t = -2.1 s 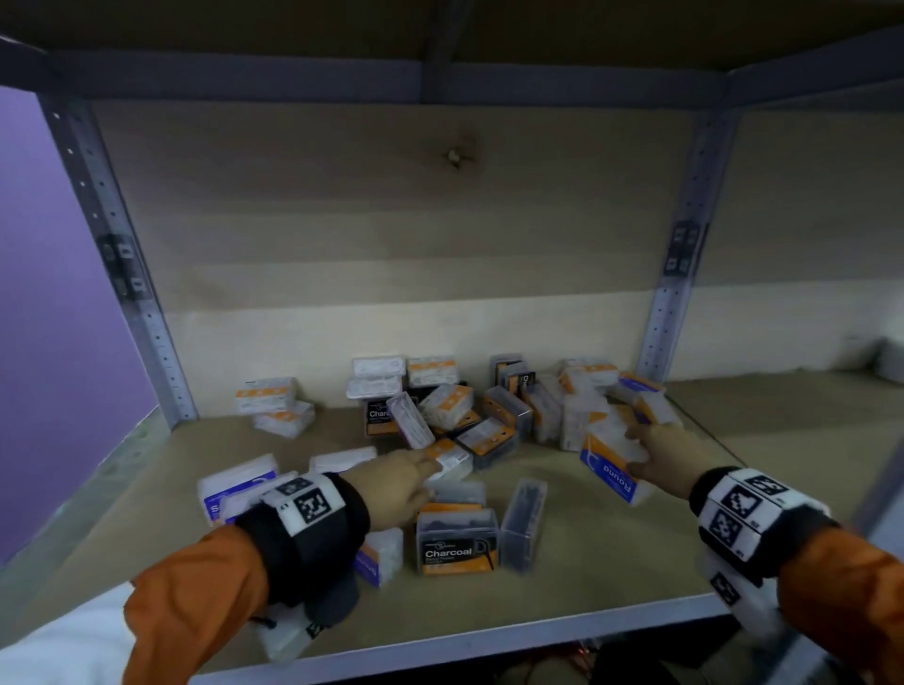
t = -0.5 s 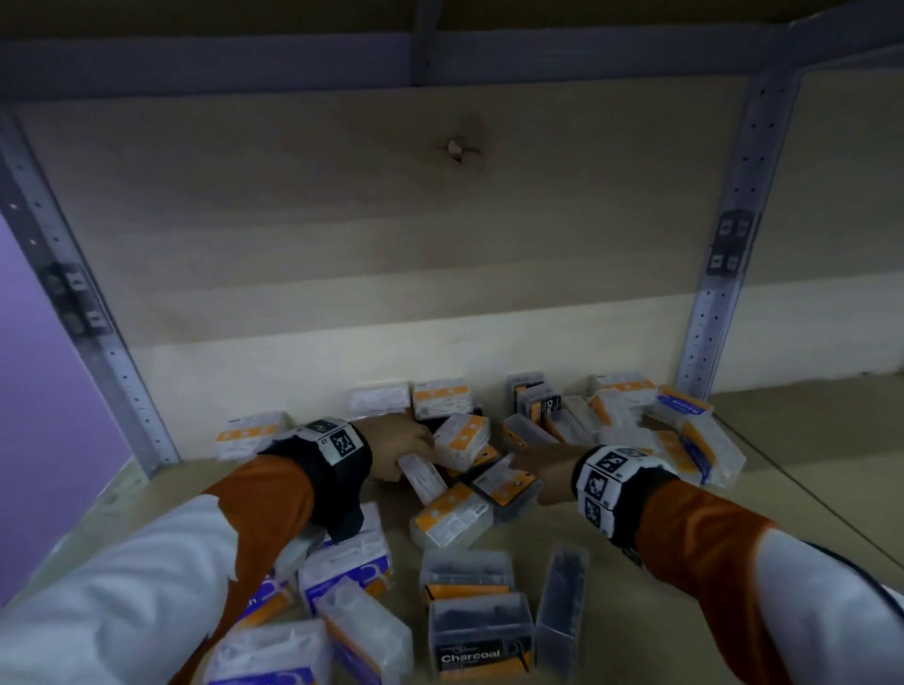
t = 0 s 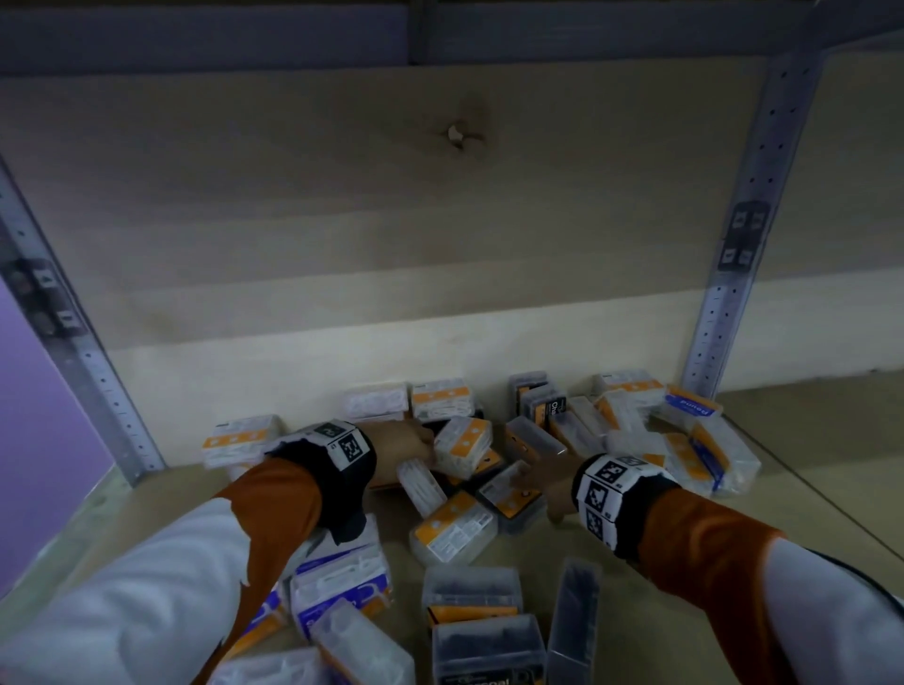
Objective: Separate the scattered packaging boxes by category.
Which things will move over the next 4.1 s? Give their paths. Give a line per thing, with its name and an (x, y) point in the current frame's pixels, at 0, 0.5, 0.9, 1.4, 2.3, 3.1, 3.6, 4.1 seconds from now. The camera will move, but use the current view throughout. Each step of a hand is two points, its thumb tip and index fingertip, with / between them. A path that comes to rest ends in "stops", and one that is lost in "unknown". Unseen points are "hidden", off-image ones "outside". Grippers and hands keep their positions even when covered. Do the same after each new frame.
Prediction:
white Smooth floss box: (421, 487) (401, 475) (382, 472) (349, 473) (283, 524) (275, 525) stops
black Charcoal floss box: (511, 491) (525, 505) (537, 510) (547, 490) (566, 542) stops
left hand: (421, 467)/(436, 457) (396, 467)/(412, 440) (373, 461)/(386, 431) (339, 466)/(348, 434) (259, 517)/(284, 486) (275, 476)/(279, 454) (246, 442)/(251, 414) (248, 445)/(253, 401)
right hand: (546, 506)/(519, 475) (547, 508)/(517, 460) (543, 503)/(551, 504) (551, 497)/(538, 461) (582, 525)/(552, 502) (541, 453)/(541, 436) (540, 443)/(534, 430) (538, 427)/(539, 433)

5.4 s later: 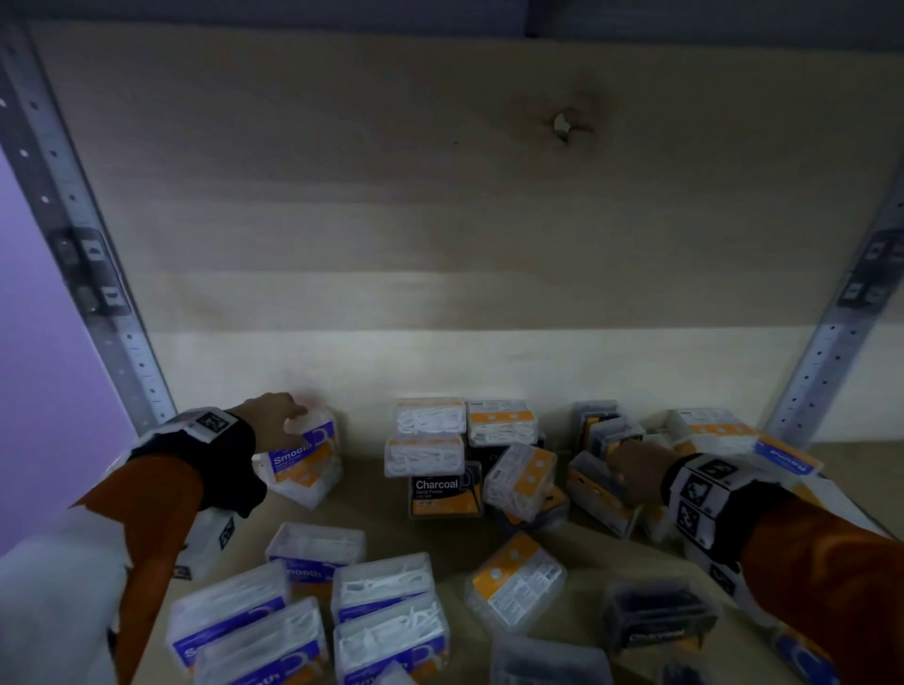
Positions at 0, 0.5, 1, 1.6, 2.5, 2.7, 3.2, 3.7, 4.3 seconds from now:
black Charcoal floss box: (603, 494) (609, 507) (636, 537) (637, 541) (651, 550) stops
white Smooth floss box: (298, 446) (265, 477) (212, 550) (208, 571) stops
left hand: (310, 425)/(308, 397) (269, 468)/(278, 420) (206, 550)/(229, 501) (207, 576)/(242, 513) (295, 660)/(312, 575) outside/(314, 615) outside/(314, 635) outside/(315, 636) outside/(317, 632)
right hand: (618, 486)/(627, 495) (625, 501)/(635, 506) (649, 529)/(633, 486) (663, 545)/(641, 514) outside/(501, 620) outside/(505, 627) outside/(511, 622) outside/(509, 618) outside/(518, 617)

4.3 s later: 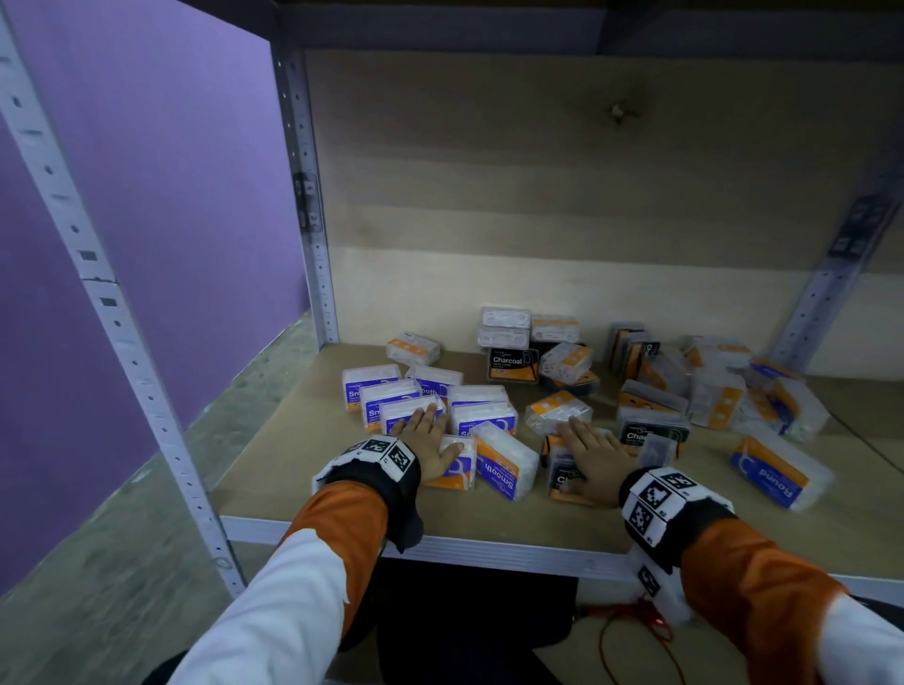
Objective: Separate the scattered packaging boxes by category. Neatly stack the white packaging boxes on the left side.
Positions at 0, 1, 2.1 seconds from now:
right hand: (557, 483)/(560, 417) (557, 485)/(559, 419) (569, 412)/(552, 399)

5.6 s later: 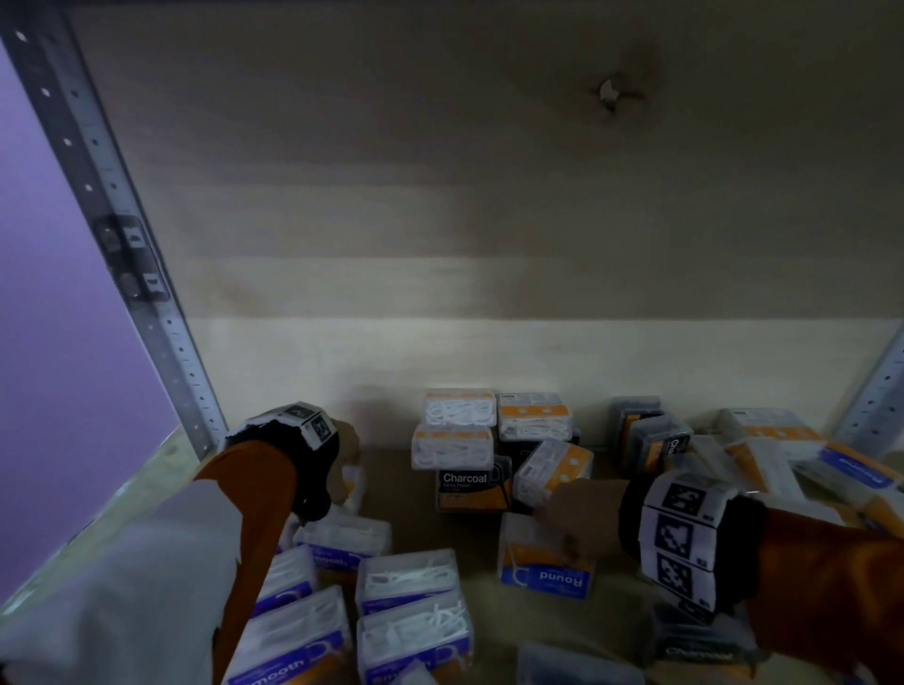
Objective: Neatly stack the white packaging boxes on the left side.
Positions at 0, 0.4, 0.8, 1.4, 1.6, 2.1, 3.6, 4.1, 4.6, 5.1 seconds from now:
black Charcoal floss box: hidden hidden hidden hidden hidden hidden (709, 571) (709, 571) (709, 571) (693, 559)
white Smooth floss box: (349, 487) (334, 471) (329, 468) (321, 481) (304, 491) (296, 493) (275, 497) stops
white Round floss box: (547, 556) (545, 555) (546, 554) (547, 556) (546, 558) (553, 553) outside outside hidden hidden
left hand: (345, 482)/(337, 457) (321, 457)/(327, 446) (334, 435)/(348, 420) (309, 469)/(338, 441) (284, 481)/(317, 455) (287, 480)/(323, 435) outside/(637, 671) outside/(643, 676) (540, 559)/(548, 520) (443, 456)/(461, 426)
right hand: (568, 540)/(563, 520) (562, 543)/(554, 525) (559, 540)/(548, 519) (558, 546)/(549, 525) (555, 550)/(550, 526) (565, 545)/(539, 505) outside outside/(901, 677) (767, 592)/(747, 560) (680, 546)/(720, 549)

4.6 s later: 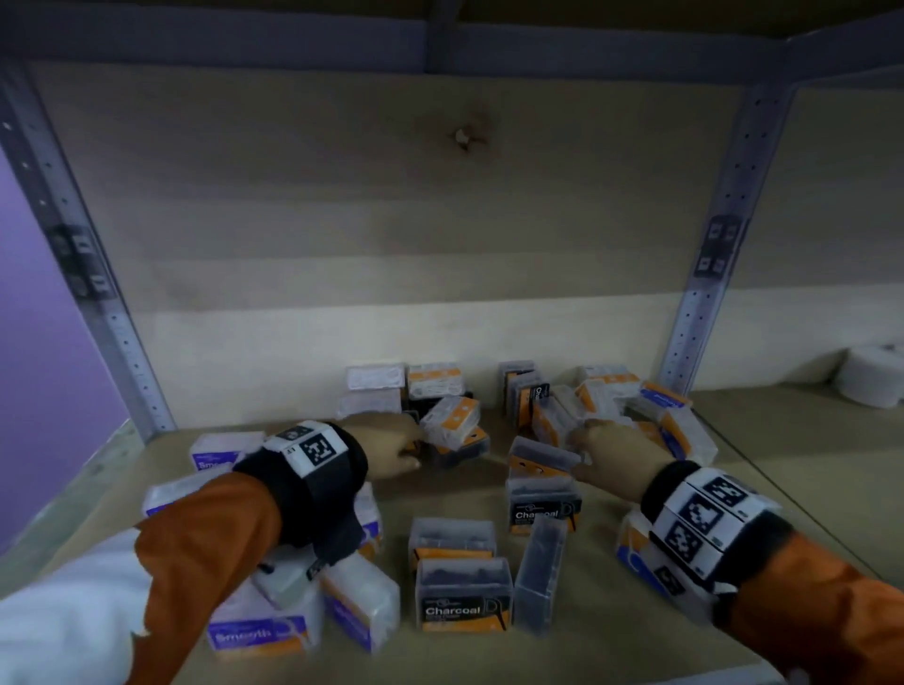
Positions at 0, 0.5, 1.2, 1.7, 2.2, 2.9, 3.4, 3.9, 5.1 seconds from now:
black Charcoal floss box: (544, 458) (539, 457) (490, 470) (472, 490) stops
white Smooth floss box: (369, 403) (379, 403) (377, 405) (380, 399) (374, 397) (368, 398) (361, 395) (358, 399) (142, 583)
white Round floss box: (451, 421) (451, 421) (451, 421) (451, 421) (448, 423) (448, 433) (472, 429) (475, 424) (525, 443)
left hand: (425, 456)/(435, 437) (361, 406)/(376, 386) (355, 416)/(369, 380) (372, 407)/(375, 375) (364, 397)/(371, 367) (356, 395)/(359, 372) (347, 392)/(351, 365) (343, 397)/(348, 371) (104, 596)/(150, 536)
right hand: (567, 456)/(564, 446) (533, 452)/(553, 446) (496, 462)/(481, 445) (479, 486)/(467, 474) (464, 435)/(450, 419) (445, 431)/(445, 421) (455, 407)/(468, 409) (455, 413)/(476, 410) (516, 442)/(513, 410)

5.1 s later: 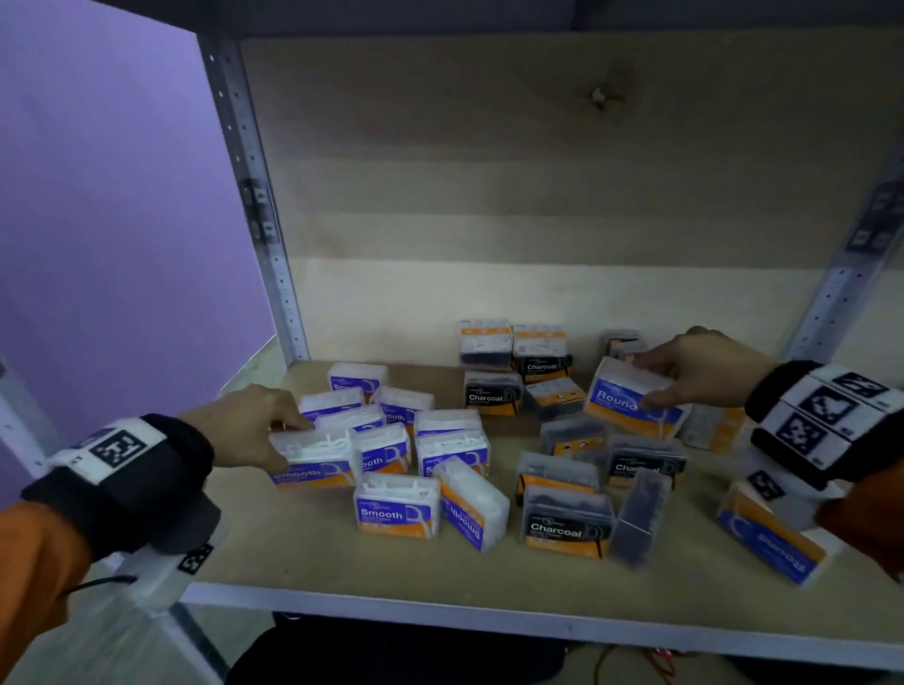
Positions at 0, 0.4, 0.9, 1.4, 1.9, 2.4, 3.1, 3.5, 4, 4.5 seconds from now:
white Smooth floss box: (314, 460) (307, 487) (320, 488) (322, 481) (327, 482) hidden hidden hidden hidden hidden
white Round floss box: (637, 400) (693, 436) (745, 523) (736, 535) stops
white floss box with orange stripe: (713, 427) (713, 427) (713, 427) (713, 427) (713, 427) (707, 427) (729, 413) (760, 418) stops
left hand: (288, 464)/(314, 429) (286, 490)/(313, 457) (298, 494)/(325, 460) (307, 479)/(329, 431) (403, 405)/(412, 383) (489, 371)/(494, 354) (494, 386)/(490, 378) (499, 385)/(490, 374) (500, 384)/(490, 370) (496, 387)/(497, 368)
right hand: (630, 396)/(627, 368) (691, 432)/(683, 392) (731, 512)/(742, 475) (721, 525)/(728, 495) (721, 476)/(721, 452) (715, 416)/(693, 374) (749, 406)/(726, 367) (787, 417)/(756, 371) (780, 448)/(762, 391) (762, 421)/(785, 399)

